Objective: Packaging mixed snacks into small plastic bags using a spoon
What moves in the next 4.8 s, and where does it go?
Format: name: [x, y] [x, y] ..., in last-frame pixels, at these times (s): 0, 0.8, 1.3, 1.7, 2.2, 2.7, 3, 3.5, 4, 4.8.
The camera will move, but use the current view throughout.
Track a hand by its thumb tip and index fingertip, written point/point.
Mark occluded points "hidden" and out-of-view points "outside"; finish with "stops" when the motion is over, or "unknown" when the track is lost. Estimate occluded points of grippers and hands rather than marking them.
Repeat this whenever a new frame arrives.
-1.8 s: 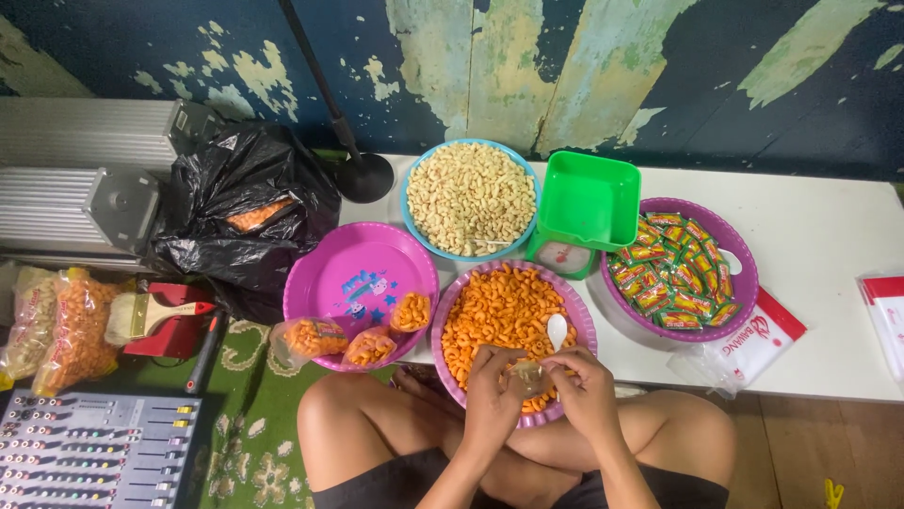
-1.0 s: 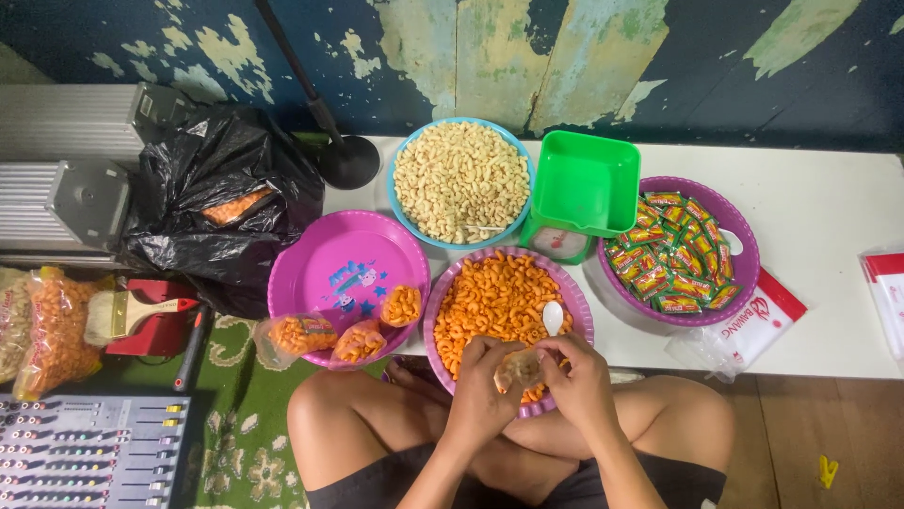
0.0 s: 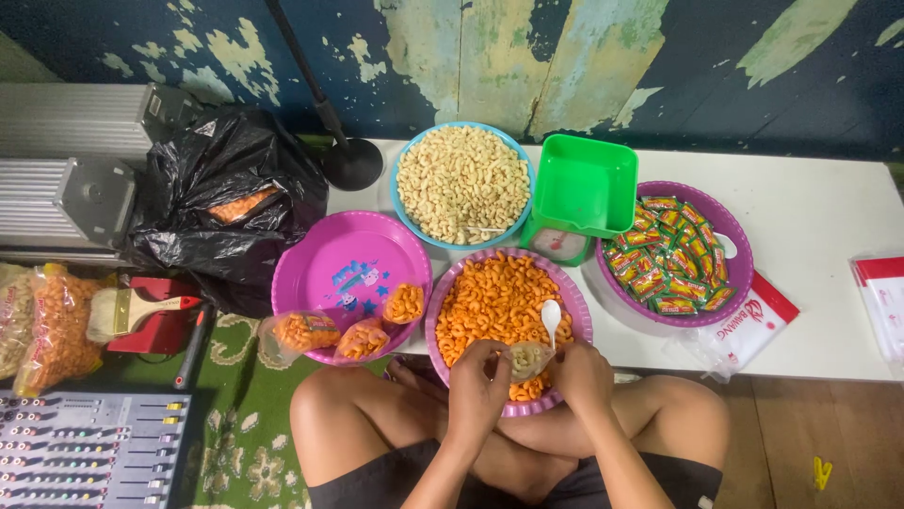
small clear plastic bag of pale snacks: [527, 361] [510, 350] [496, 340] [489, 333] [492, 339] [494, 348] [496, 348] [498, 354] [497, 351] [494, 341]
white plastic spoon: [552, 328] [517, 255] [492, 212] [485, 213] [510, 275] [534, 347] [530, 359] [530, 344] [528, 352] [521, 251]
left hand: [504, 357]/[509, 351] [486, 348]/[493, 345] [473, 335]/[481, 333] [467, 327]/[475, 325] [470, 329]/[477, 321] [477, 334]/[486, 330] [478, 334]/[484, 331] [482, 343]/[487, 333] [479, 342]/[486, 337] [471, 332]/[478, 330]
right hand: [558, 361]/[560, 366] [539, 274]/[531, 263] [506, 228]/[501, 222] [506, 230]/[499, 224] [539, 297]/[529, 292] [564, 370]/[550, 361] [551, 378]/[546, 361] [543, 350]/[534, 345] [541, 363]/[533, 357] [536, 258]/[528, 249]

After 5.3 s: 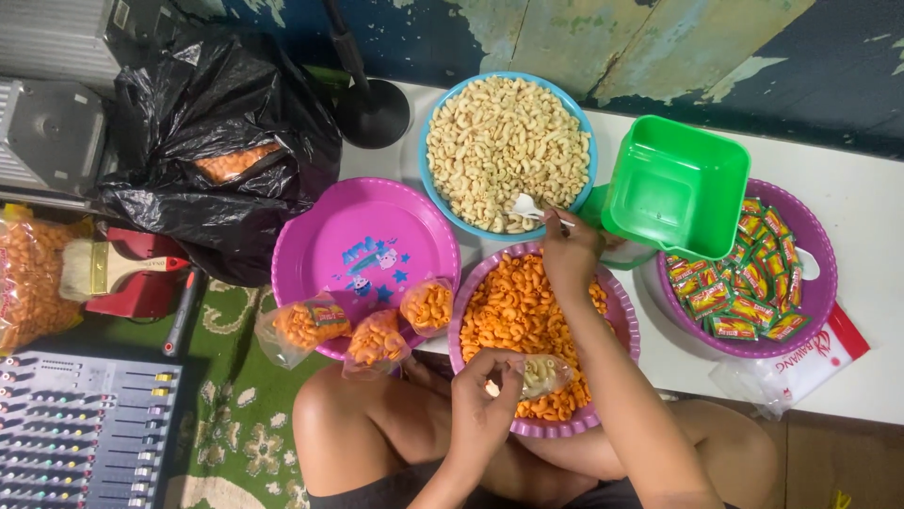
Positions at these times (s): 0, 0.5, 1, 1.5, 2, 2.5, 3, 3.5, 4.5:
small clear plastic bag of pale snacks: [541, 375] [534, 371] [534, 372] [534, 372] [532, 376] [525, 393] [536, 397] stops
white plastic spoon: [541, 213] [539, 205] [536, 203] [533, 208] [549, 258] [583, 382] [584, 426] [583, 430] [618, 374]
left hand: [515, 366]/[523, 364] [510, 361]/[517, 362] [511, 359]/[518, 357] [508, 358]/[517, 356] [502, 362]/[513, 357] [510, 371]/[520, 363] [514, 381]/[525, 372] [516, 386]/[521, 368] [516, 390]/[521, 373]
right hand: [549, 214]/[546, 212] [552, 207]/[551, 198] [543, 207]/[542, 197] [550, 204]/[548, 200] [573, 262]/[566, 252] [614, 392]/[605, 379] [601, 439]/[582, 433] [599, 437]/[580, 434] [638, 396]/[630, 380]

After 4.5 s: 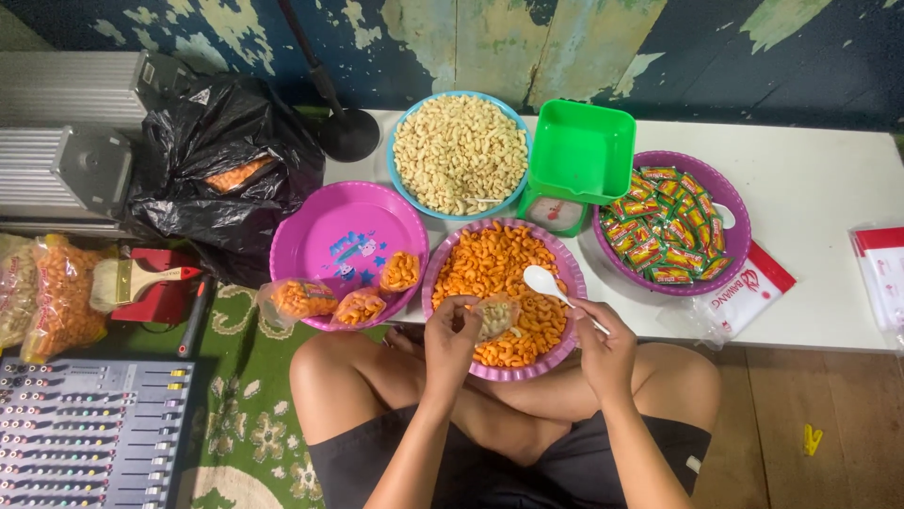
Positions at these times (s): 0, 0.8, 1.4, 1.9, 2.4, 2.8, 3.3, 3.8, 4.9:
small clear plastic bag of pale snacks: [493, 317] [505, 321] [503, 330] [506, 331] [506, 329] [503, 329] [516, 340] [511, 350] [517, 358]
white plastic spoon: [561, 296] [554, 324] [546, 305] stops
left hand: [477, 315]/[480, 302] [495, 334]/[496, 309] [484, 334]/[491, 314] [489, 336]/[492, 317] [484, 334]/[490, 319] [484, 329]/[492, 312] [508, 337]/[509, 325] [500, 337]/[501, 338] [513, 341]/[513, 335]
right hand: [580, 312]/[571, 299] [565, 324]/[575, 321] [528, 327]/[525, 327] [530, 329]/[526, 330] [525, 324]/[522, 323] [523, 323]/[517, 321] [536, 323]/[535, 327] [523, 345]/[516, 331] [531, 337]/[524, 336]

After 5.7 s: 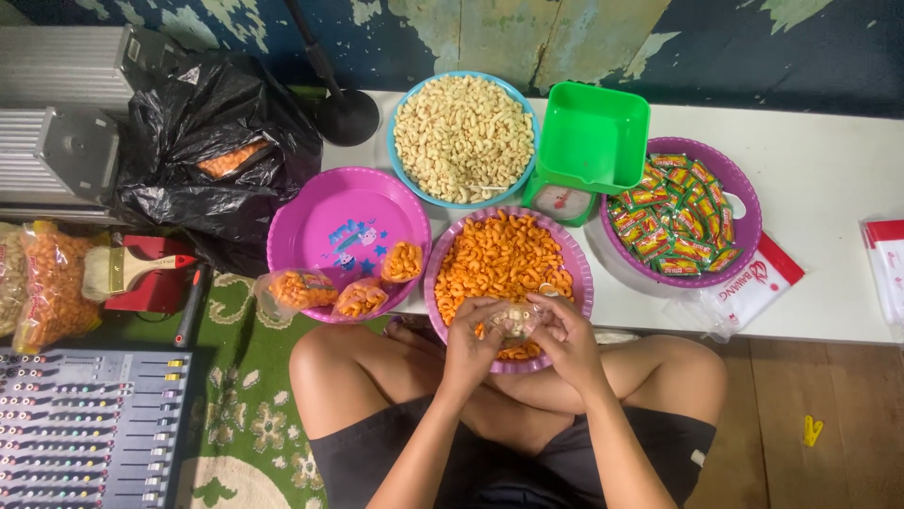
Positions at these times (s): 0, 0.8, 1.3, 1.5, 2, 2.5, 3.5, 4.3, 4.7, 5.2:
small clear plastic bag of pale snacks: [516, 322] [515, 328] [514, 328] [516, 327] [513, 321] [504, 313] [497, 296] [502, 306] [502, 304] [502, 297]
white plastic spoon: [549, 293] [549, 293] [556, 303] [556, 304] [569, 294] [515, 211] [479, 187] [526, 293] [544, 263] [509, 187]
left hand: [513, 324]/[508, 301] [499, 317]/[498, 302] [493, 334]/[496, 318] [493, 333]/[497, 322] [489, 329]/[493, 320] [475, 315]/[481, 313] [470, 304]/[476, 300] [479, 301]/[478, 302] stops
right hand: [530, 327]/[528, 294] [540, 325]/[523, 302] [561, 319]/[572, 318] [557, 317]/[569, 320] [584, 305]/[583, 305] [530, 224]/[522, 212] [493, 195]/[487, 192] [553, 310]/[536, 296] [567, 286]/[555, 266] [524, 205]/[515, 188]

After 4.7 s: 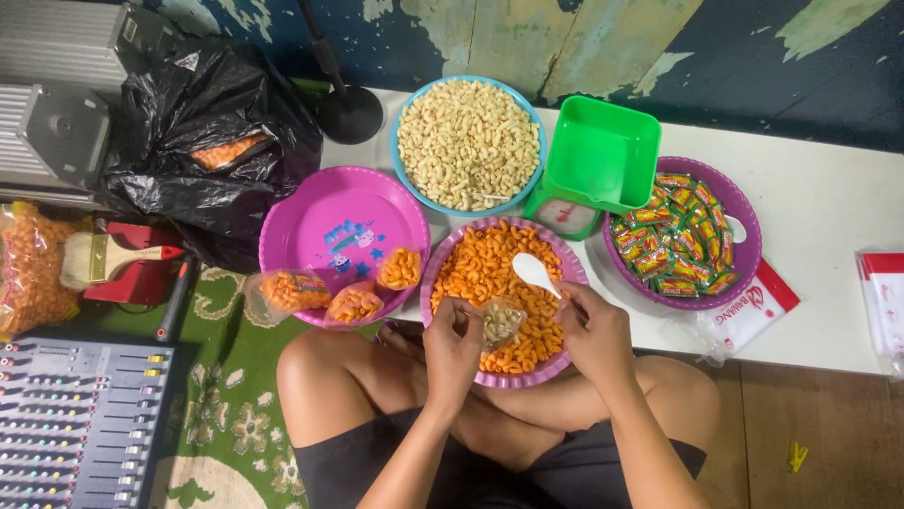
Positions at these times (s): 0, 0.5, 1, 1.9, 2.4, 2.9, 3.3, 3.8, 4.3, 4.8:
small clear plastic bag of pale snacks: [500, 322] [501, 316] [501, 311] [501, 315] [503, 325] [507, 335] stops
white plastic spoon: [545, 283] [511, 199] [498, 171] [500, 196] [540, 305] [534, 341] [542, 349] stops
left hand: [476, 318]/[474, 317] [478, 314]/[476, 318] [483, 312]/[483, 314] [485, 317]/[483, 317] [479, 313]/[476, 324] [484, 323]/[484, 331] [494, 329]/[492, 334] [489, 332]/[489, 336] [488, 331]/[490, 335] [492, 334]/[499, 334]
right hand: [568, 308]/[556, 287] [527, 220]/[518, 202] [513, 197]/[504, 175] [518, 221]/[506, 203] [574, 331]/[552, 310] [565, 362]/[542, 340] [556, 357]/[551, 354] [562, 352]/[551, 341] [558, 354]/[547, 347] [555, 355]/[546, 342]

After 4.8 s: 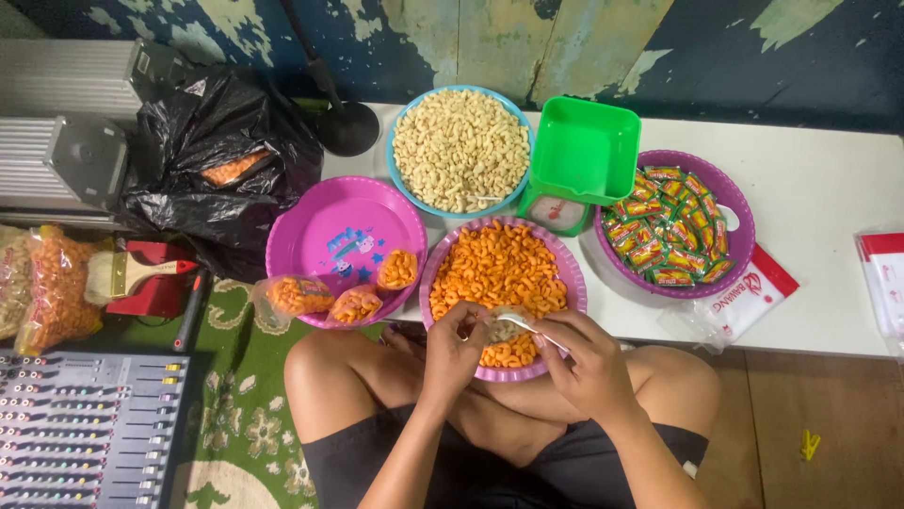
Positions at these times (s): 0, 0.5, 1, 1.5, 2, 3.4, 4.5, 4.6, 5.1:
small clear plastic bag of pale snacks: [506, 325] [491, 319] [495, 308] [486, 301] [483, 300] [495, 317] [500, 321] stops
white plastic spoon: [533, 327] [547, 309] [501, 200] [478, 189] [485, 191] [537, 317] [535, 332] [530, 333] [526, 330]
left hand: [485, 323]/[492, 322] [472, 309]/[477, 310] [472, 308]/[477, 308] [465, 304]/[470, 304] [462, 302]/[466, 302] [471, 306]/[478, 309] [478, 317]/[484, 315] stops
right hand: [543, 336]/[534, 325] [571, 308]/[563, 305] [518, 202]/[513, 197] [491, 184]/[488, 184] [498, 185]/[499, 184] [555, 333]/[553, 315] [552, 345]/[543, 333] [545, 345]/[535, 336] [538, 342]/[528, 331]

